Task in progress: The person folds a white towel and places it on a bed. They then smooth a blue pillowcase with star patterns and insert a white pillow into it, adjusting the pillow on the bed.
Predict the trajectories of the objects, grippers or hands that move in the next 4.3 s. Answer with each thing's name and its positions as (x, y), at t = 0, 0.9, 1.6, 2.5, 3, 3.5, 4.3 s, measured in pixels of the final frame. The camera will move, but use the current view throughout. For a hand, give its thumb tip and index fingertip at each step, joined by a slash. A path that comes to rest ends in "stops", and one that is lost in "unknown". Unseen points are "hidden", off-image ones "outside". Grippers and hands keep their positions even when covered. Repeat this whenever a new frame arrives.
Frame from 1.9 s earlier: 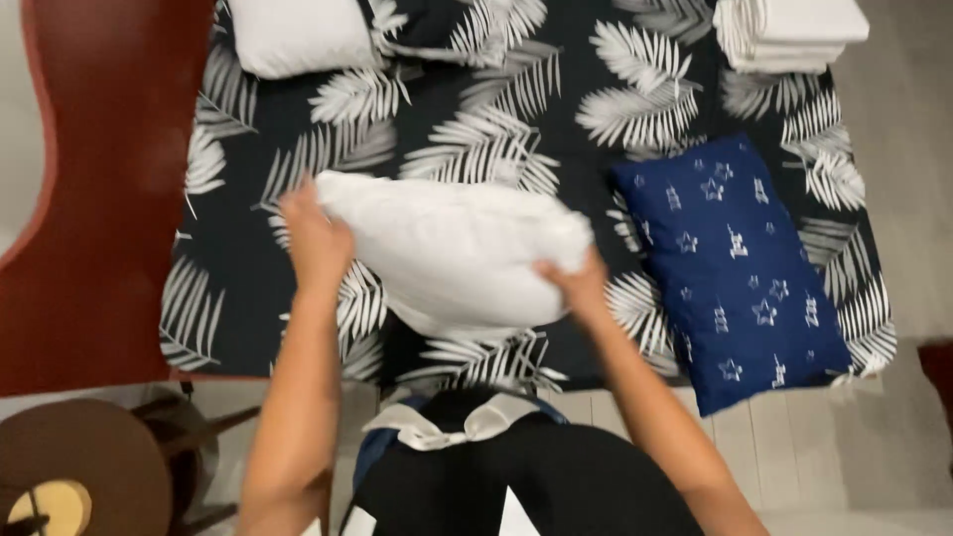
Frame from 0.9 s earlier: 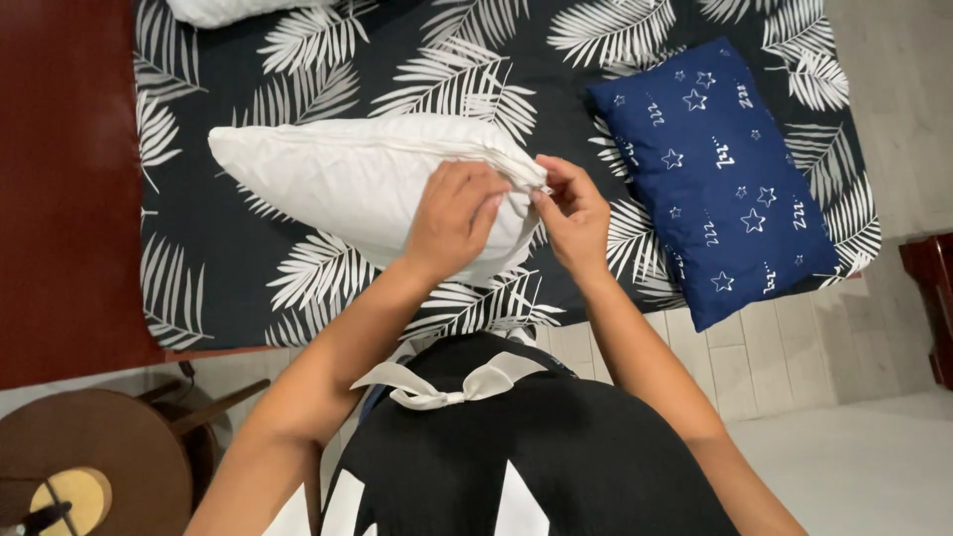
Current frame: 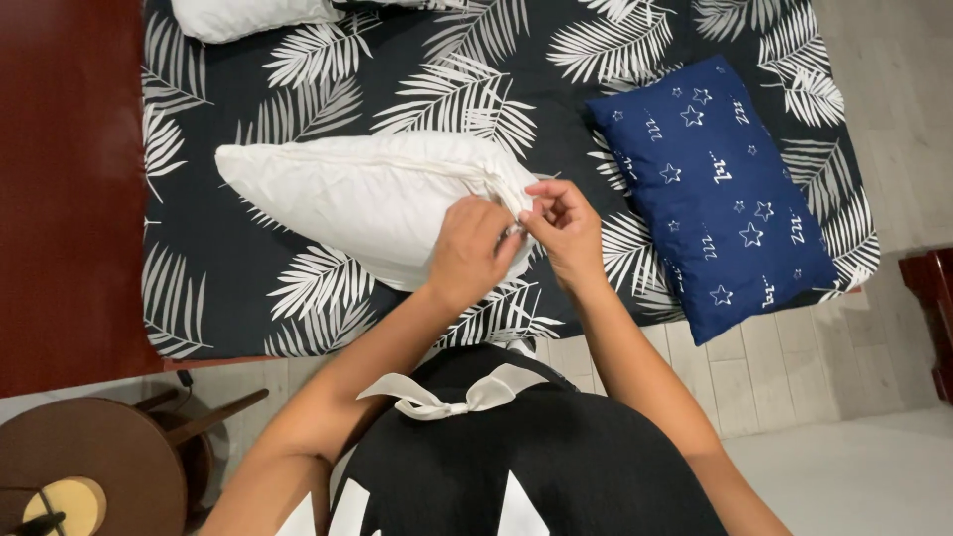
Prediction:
white zippered pillowcase: (383, 201) (390, 211) (442, 213) (454, 207) (466, 209) (466, 235) (461, 223)
blue star-patterned pillow: hidden hidden hidden (433, 161) (466, 164) (539, 206) (476, 169)
left hand: (520, 236)/(512, 224) (490, 192)/(477, 207) (479, 186)/(466, 200) (378, 144)/(368, 159) (408, 165)/(395, 171) (391, 174)/(381, 180) (387, 153)/(343, 144)
right hand: (521, 216)/(529, 192) (582, 205)/(595, 174) (488, 196)/(491, 169) (519, 176)/(520, 173) (529, 173)/(534, 171) (414, 190)/(424, 183) (437, 217)/(433, 208)

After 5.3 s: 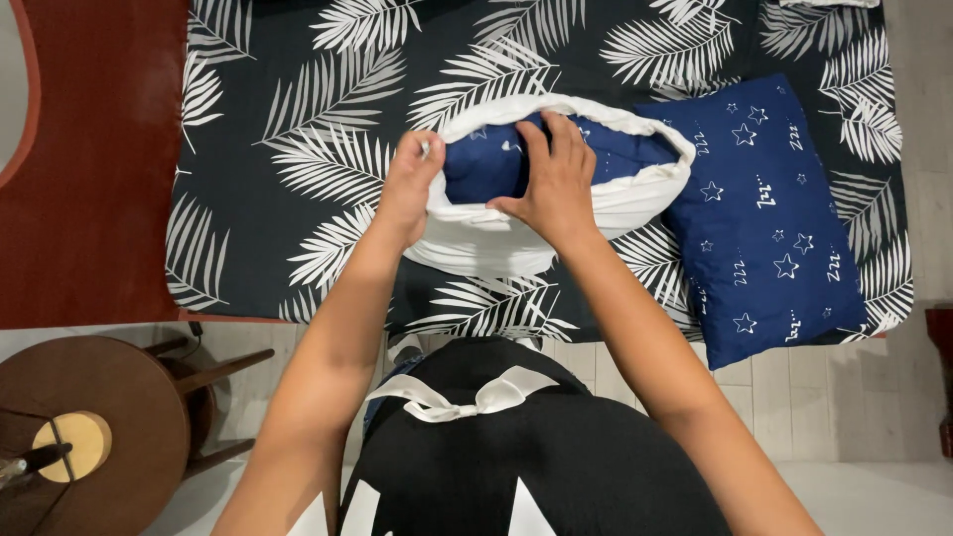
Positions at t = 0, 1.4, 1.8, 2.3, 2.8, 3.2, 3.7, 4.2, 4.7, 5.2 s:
white zippered pillowcase: (518, 235) (574, 281) (542, 140) (517, 135) (519, 269) (524, 180) (442, 245) (453, 222) (496, 247) (480, 204)
blue star-patterned pillow: (551, 164) (564, 228) (457, 185) (448, 169) (451, 182) (476, 240) (462, 162) (565, 158) (589, 186) (585, 233)
left hand: (438, 143)/(444, 145) (435, 182)/(432, 162) (599, 210)/(606, 195) (587, 219)/(586, 174) (552, 190)/(543, 180) (585, 246)/(575, 236) (558, 193)/(553, 135) (511, 259)/(535, 231) (484, 192)/(478, 164) (510, 185)/(512, 167)
right hand: (494, 207)/(521, 125) (704, 206)/(704, 199) (623, 189)/(628, 179) (602, 196)/(581, 184) (588, 205)/(572, 197) (586, 192)/(595, 201) (556, 184)/(575, 146) (490, 173)/(514, 98) (536, 202)/(563, 157) (528, 274)/(531, 251)

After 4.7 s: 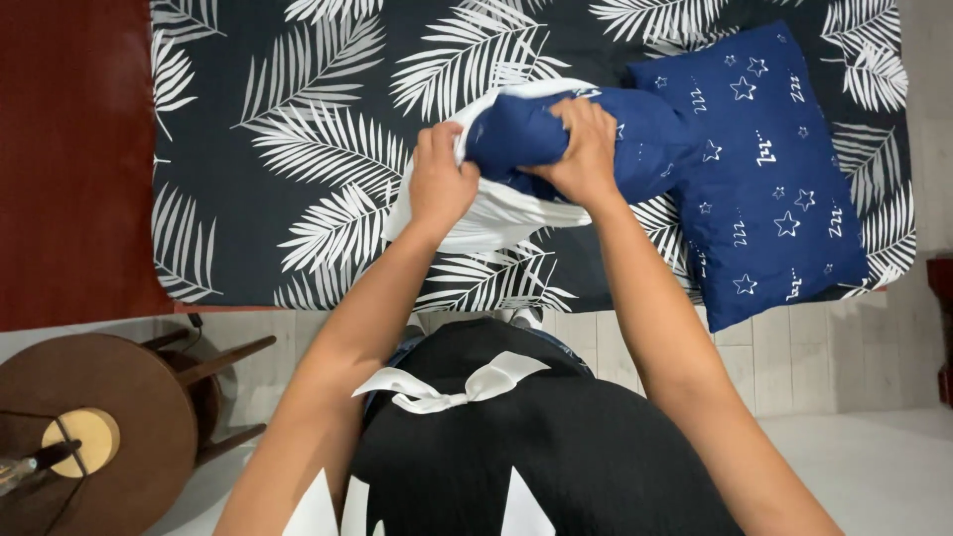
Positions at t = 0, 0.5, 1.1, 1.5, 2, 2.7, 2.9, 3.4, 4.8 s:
white zippered pillowcase: (484, 216) (465, 171) (486, 146) (460, 166) (415, 201) (350, 162) (338, 162) (381, 97) (510, 157)
blue star-patterned pillow: (578, 146) (574, 196) (597, 203) (592, 206) (535, 243) (479, 246) (486, 243) (521, 224) (544, 261)
left hand: (468, 159)/(459, 128) (495, 150)/(497, 131) (488, 107)/(494, 104) (487, 217)/(510, 213) (492, 183)/(461, 162) (451, 146)/(440, 136) (413, 98)/(398, 119) (420, 141)/(446, 144) (489, 217)/(481, 195)
right hand: (523, 166)/(549, 116) (518, 242)/(518, 218) (622, 217)/(619, 192) (606, 141)/(690, 92) (548, 201)/(551, 170) (500, 272)/(495, 247) (504, 292)/(507, 277) (556, 320)/(556, 300) (607, 178)/(599, 198)

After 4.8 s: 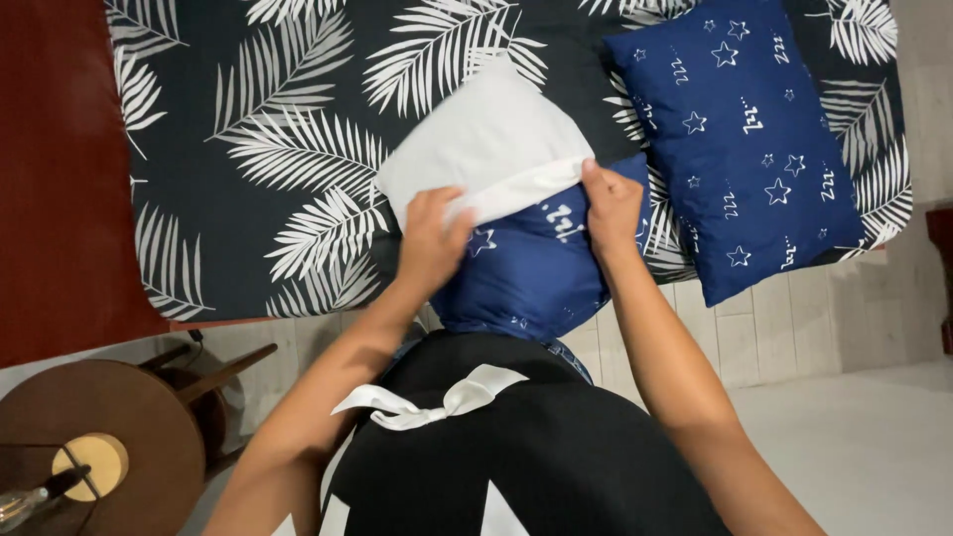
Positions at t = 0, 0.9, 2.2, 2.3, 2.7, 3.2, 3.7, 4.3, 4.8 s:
white zippered pillowcase: (484, 149) (384, 103) (377, 154) (392, 147) (419, 133) (455, 136) (393, 132) (313, 123) (422, 142)
blue star-patterned pillow: (529, 253) (516, 242) (516, 281) (513, 285) (518, 278) (546, 276) (540, 253) (538, 185) (547, 296)
left hand: (468, 213)/(458, 191) (503, 148)/(497, 131) (428, 193)/(446, 199) (434, 202)/(455, 203) (427, 234)/(434, 229) (505, 222)/(484, 197) (500, 155)/(492, 107) (396, 91)/(406, 102) (444, 187)/(475, 197)
right hand: (585, 163)/(579, 184) (483, 252)/(531, 275) (548, 187)/(554, 196) (554, 201)/(561, 219) (575, 197)/(564, 213) (575, 196)/(584, 223) (532, 216)/(552, 243) (535, 241)/(550, 254) (563, 194)/(564, 197)

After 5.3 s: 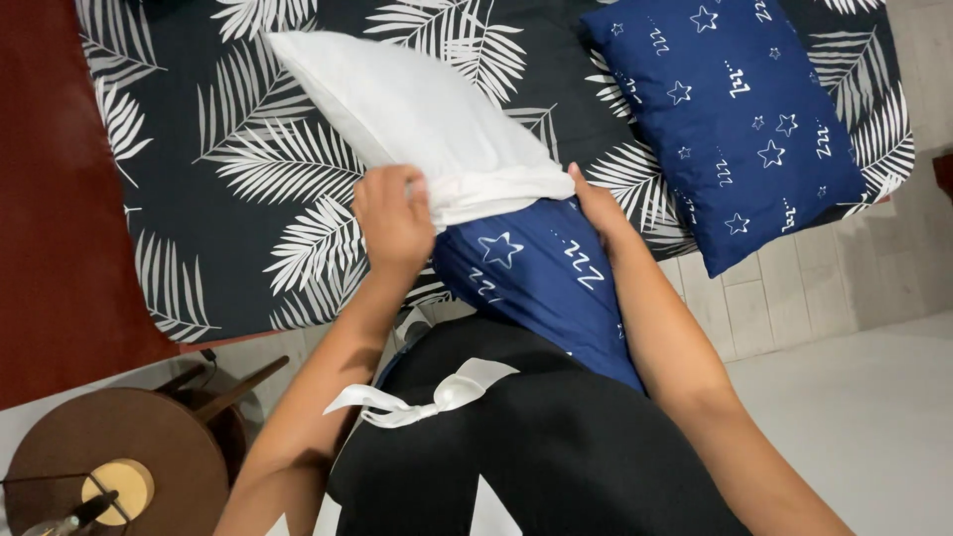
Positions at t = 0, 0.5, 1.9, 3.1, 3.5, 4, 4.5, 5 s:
white zippered pillowcase: (424, 127) (418, 109) (422, 126) (352, 182) (347, 186) (425, 133) (439, 161) (407, 137)
blue star-patterned pillow: (536, 275) (559, 245) (551, 270) (559, 255) (553, 248) (562, 237) (594, 243) (611, 257)
left hand: (429, 190)/(422, 177) (405, 155)/(392, 142) (435, 174)/(467, 169) (474, 169)/(450, 142) (425, 131)/(411, 150) (467, 192)/(495, 185) (409, 216)/(420, 216) (497, 197)/(487, 159)
right hand: (571, 166)/(566, 195) (561, 165)/(575, 187) (557, 177)/(551, 181) (502, 213)/(533, 224) (520, 203)/(546, 222) (560, 93)/(553, 85) (520, 219)/(549, 181) (504, 227)/(521, 185)

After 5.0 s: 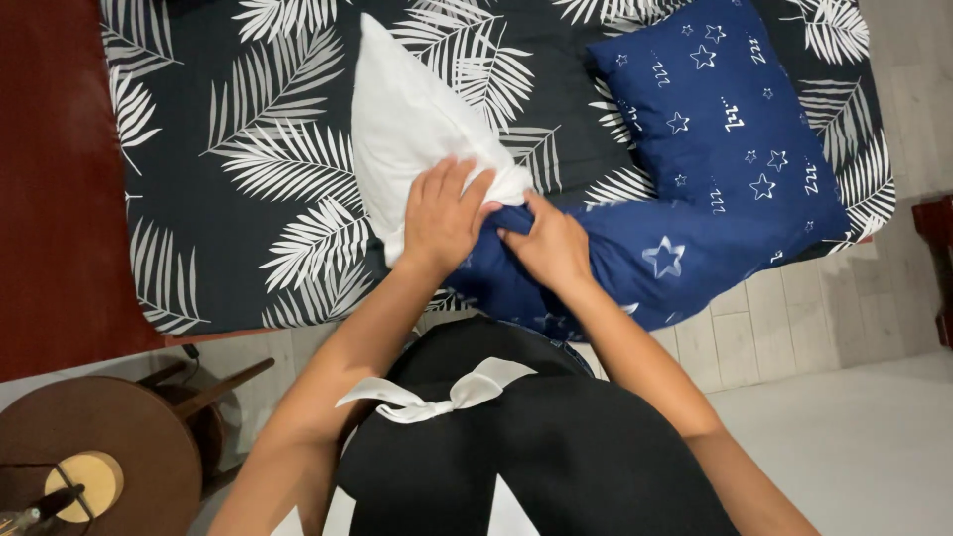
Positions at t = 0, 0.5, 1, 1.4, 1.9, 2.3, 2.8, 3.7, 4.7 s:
white zippered pillowcase: (417, 141) (382, 160) (374, 185) (465, 184) (478, 142) (428, 132) (401, 141) (394, 184) (343, 203)
blue star-patterned pillow: (603, 268) (592, 272) (589, 274) (595, 304) (607, 284) (583, 254) (575, 257) (522, 229) (514, 204)
left hand: (498, 204)/(491, 167) (461, 183)/(450, 144) (437, 174)/(426, 165) (482, 208)/(494, 189) (429, 216)/(418, 188) (407, 161)/(395, 141) (456, 155)/(445, 117) (370, 142)/(386, 136) (261, 154)/(285, 147)
right hand: (502, 234)/(520, 195) (490, 258)/(496, 217) (506, 261)/(513, 205) (553, 202)/(536, 217) (577, 179)/(576, 173) (528, 222)/(531, 207) (506, 242)/(506, 225) (508, 218)/(521, 202) (553, 192)/(571, 176)

